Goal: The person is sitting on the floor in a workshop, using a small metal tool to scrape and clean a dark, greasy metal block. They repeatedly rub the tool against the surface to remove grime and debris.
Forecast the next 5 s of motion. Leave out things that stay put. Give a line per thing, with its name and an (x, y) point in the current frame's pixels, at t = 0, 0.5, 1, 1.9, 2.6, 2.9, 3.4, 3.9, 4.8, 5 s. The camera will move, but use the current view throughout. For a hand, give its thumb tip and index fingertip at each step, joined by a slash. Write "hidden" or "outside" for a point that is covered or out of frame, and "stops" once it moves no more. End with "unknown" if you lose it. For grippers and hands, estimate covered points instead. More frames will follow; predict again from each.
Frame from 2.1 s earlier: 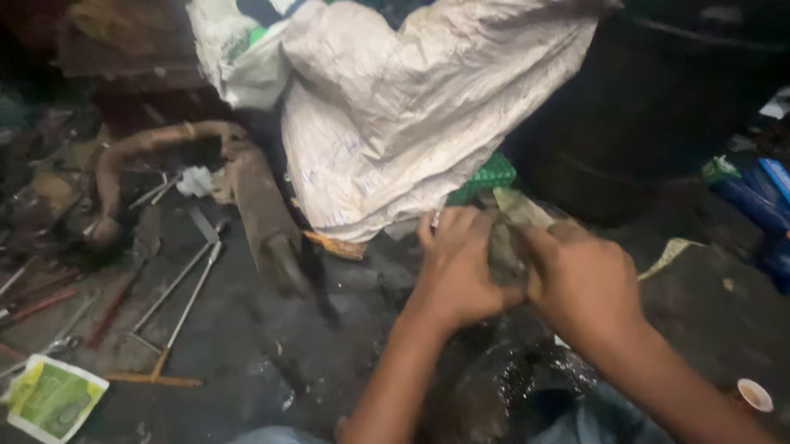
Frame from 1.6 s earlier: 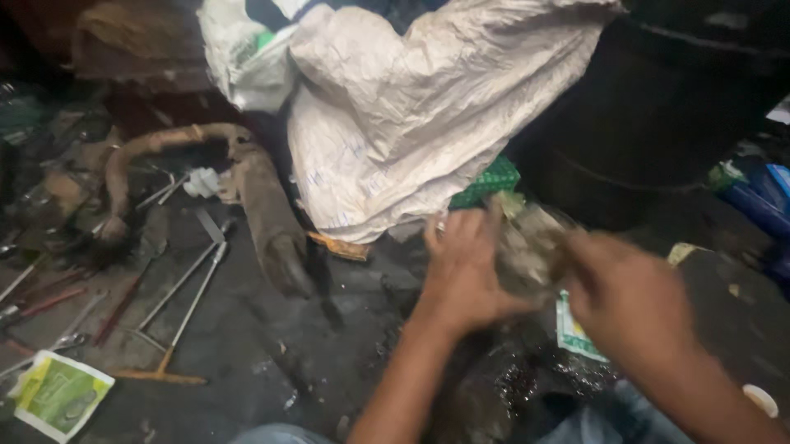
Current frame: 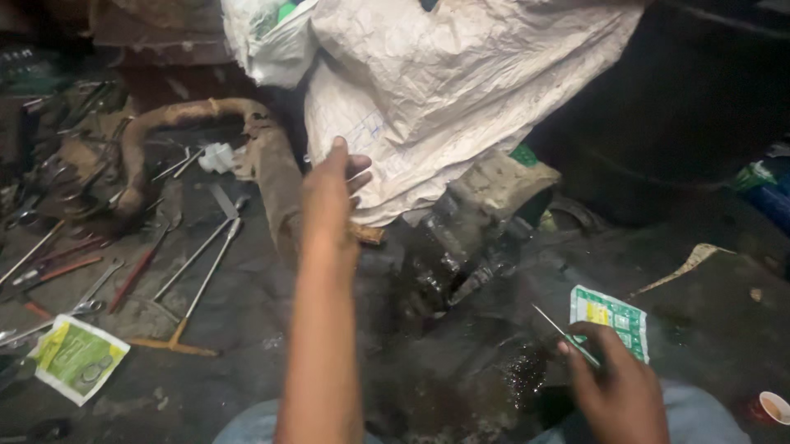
greasy metal engine block: (479, 222) (479, 222) (479, 222) (488, 216) (487, 214) (490, 213) (487, 215) (493, 215) (498, 215) (499, 219)
small green-handled screwdriver: (569, 339) (526, 364) (518, 356) (578, 221) (574, 219) (543, 227) (563, 227) (573, 201) (549, 225) (560, 218)
left hand: (343, 142)/(355, 147) (407, 203)/(381, 153) (468, 223)/(419, 166) (509, 239)/(448, 157) (508, 238)/(447, 154) (512, 239)/(447, 152) (508, 239)/(442, 152) (508, 246)/(461, 146) (511, 245)/(470, 145) (515, 247)/(472, 144)
right hand: (565, 348)/(578, 328) (524, 369)/(536, 355) (517, 364)/(529, 355) (570, 224)/(574, 211) (551, 219)/(561, 215) (538, 231)/(549, 228) (552, 220)/(560, 217) (560, 219)/(565, 219) (544, 228)/(552, 231) (566, 226)/(569, 226)

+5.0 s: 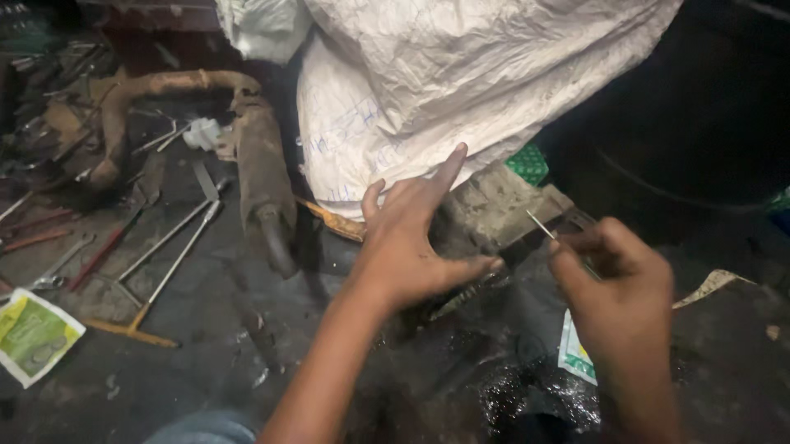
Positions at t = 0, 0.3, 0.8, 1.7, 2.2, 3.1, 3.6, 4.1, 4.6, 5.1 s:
greasy metal engine block: (491, 231) (488, 230) (494, 227) (501, 231) (497, 228) (486, 222) (495, 217) (501, 221) (507, 228) (481, 251)
small green-handled screwdriver: (555, 241) (538, 258) (698, 209) (556, 243) (600, 246) (640, 273) (787, 301) hidden (710, 416) outside
left hand: (494, 271)/(454, 142) (497, 276)/(457, 147) (499, 274)/(460, 152) (499, 282)/(452, 137) (497, 282)/(454, 138) (489, 258)/(445, 138) (495, 254)/(454, 143) (506, 255)/(459, 143) (500, 264)/(450, 137) (451, 207)/(374, 96)
right hand: (562, 250)/(566, 251) (555, 259)/(558, 260) (664, 242)/(673, 246) (536, 266)/(546, 265) (569, 275)/(600, 286) (543, 230)/(557, 217) (560, 227)/(564, 215) (575, 245)/(577, 225) (566, 305)/(561, 283) (472, 397)/(472, 375)

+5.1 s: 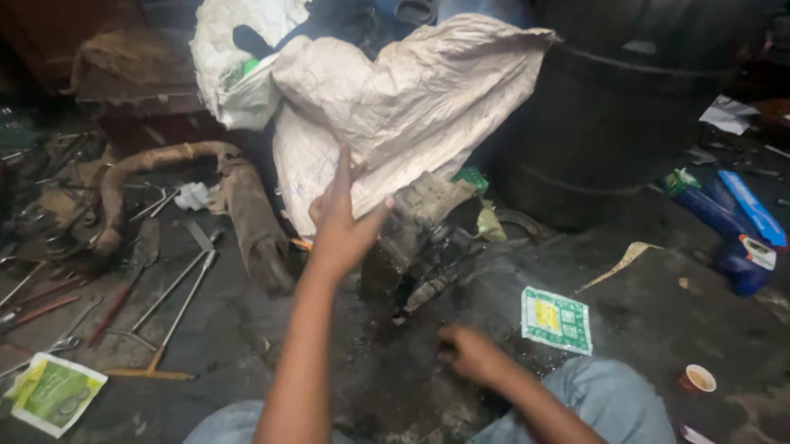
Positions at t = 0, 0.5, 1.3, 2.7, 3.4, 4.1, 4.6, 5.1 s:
small green-handled screwdriver: (447, 301) (416, 373) (416, 373) (416, 373) (416, 373) (385, 333) (493, 198) (455, 183)
left hand: (393, 204)/(338, 145) (292, 165)/(218, 117) (266, 240)/(196, 187) unknown
right hand: (440, 357)/(438, 342) (508, 309)/(523, 279) (520, 307)/(536, 271) outside/(678, 401) (419, 375)/(416, 344) (412, 365)/(403, 342) (511, 217)/(518, 203) (482, 200)/(488, 201)

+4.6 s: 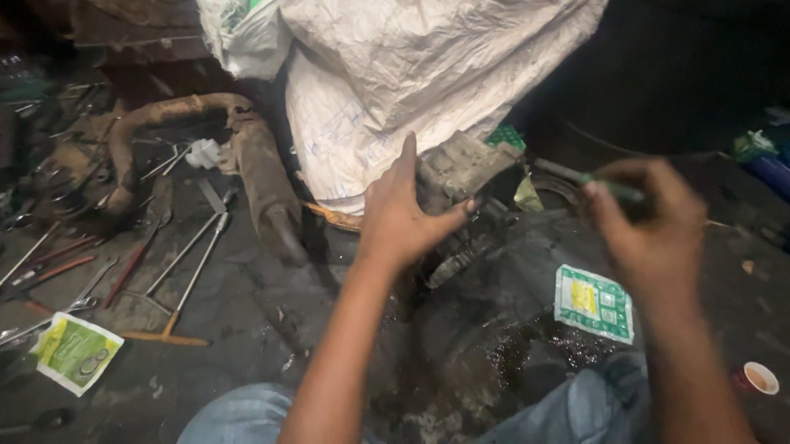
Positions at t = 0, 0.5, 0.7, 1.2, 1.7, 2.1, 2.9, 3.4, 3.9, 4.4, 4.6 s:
greasy metal engine block: (459, 195) (458, 179) (461, 179) (457, 176) (472, 179) (484, 186) (498, 186) stops
small green-handled screwdriver: (588, 181) (529, 157) (530, 156) (552, 175) (563, 177) (538, 171) (558, 176) (554, 179) (550, 182) (548, 175) (542, 184)
left hand: (471, 212)/(400, 134) (470, 211)/(409, 134) (471, 216)/(411, 137) (471, 214)/(411, 137) (486, 229)/(438, 143) (495, 238)/(450, 147) (503, 242)/(461, 146) (498, 238)/(456, 145) stops
right hand: (577, 197)/(586, 180) (541, 176)/(549, 177) (537, 176)/(546, 178) (574, 191)/(583, 196) (575, 198)/(586, 203) (556, 194)/(568, 200) (569, 199)/(580, 203) (592, 208)/(604, 215) (571, 199)/(579, 206) (554, 200)/(564, 204) (550, 213)/(561, 219)

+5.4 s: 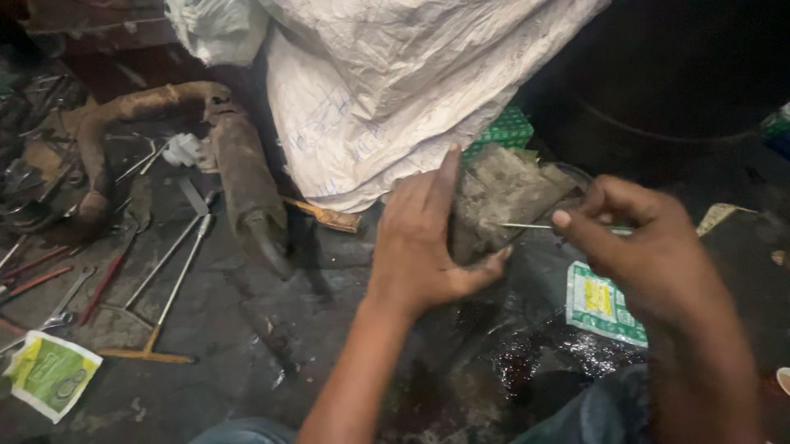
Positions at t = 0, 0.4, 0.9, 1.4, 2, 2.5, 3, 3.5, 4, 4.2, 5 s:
greasy metal engine block: (501, 213) (501, 214) (518, 228) (507, 224) (522, 232) (525, 228) (522, 225) (514, 227) (524, 228) (520, 225) (518, 225)
small green-handled screwdriver: (563, 227) (518, 233) (557, 237) (524, 222) (569, 208) (617, 228) (590, 216) (553, 212) (587, 245) (603, 242) (573, 213)
left hand: (506, 253)/(447, 139) (515, 268)/(460, 144) (523, 280)/(469, 145) (530, 279)/(467, 154) (524, 285)/(475, 156) (521, 285)/(475, 152) (521, 283)/(470, 151) (527, 285)/(475, 159) (532, 285)/(475, 156) (530, 281)/(469, 153) (531, 288)/(471, 156)
right hand: (573, 222)/(588, 240) (529, 240)/(532, 238) (547, 245)/(563, 246) (540, 243)/(555, 240) (588, 220)/(595, 226) (593, 232)/(597, 231) (574, 222)/(588, 217) (569, 232)/(586, 227) (578, 239)/(595, 239) (585, 243)/(598, 252) (554, 208)/(571, 208)

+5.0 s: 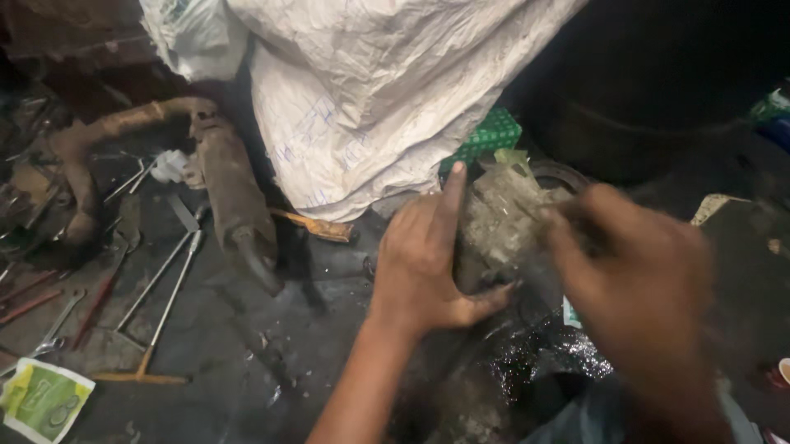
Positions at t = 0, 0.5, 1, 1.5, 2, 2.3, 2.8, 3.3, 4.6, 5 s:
greasy metal engine block: (504, 231) (497, 243) (521, 244) (505, 241) (515, 241) (527, 243) (528, 249) (527, 242) (488, 228) (486, 229)
small green-handled screwdriver: (558, 216) (535, 208) (586, 238) (544, 214) (594, 234) (608, 240) (569, 230) (598, 240) (515, 234) (505, 233)
left hand: (520, 292)/(454, 164) (521, 302)/(465, 168) (532, 308)/(477, 175) (528, 305)/(468, 170) (527, 297)/(466, 169) (534, 303)/(481, 174) (544, 323)/(504, 188) (528, 307)/(480, 173) (514, 286)/(451, 190) (512, 288)/(450, 189)
right hand: (539, 212)/(556, 211) (537, 215)/(554, 209) (567, 244)/(579, 238) (549, 228)/(571, 219) (571, 244)/(591, 248) (577, 242)/(587, 243) (566, 243)/(590, 240) (586, 255)/(606, 253) (501, 242)/(501, 227) (501, 239)/(504, 233)

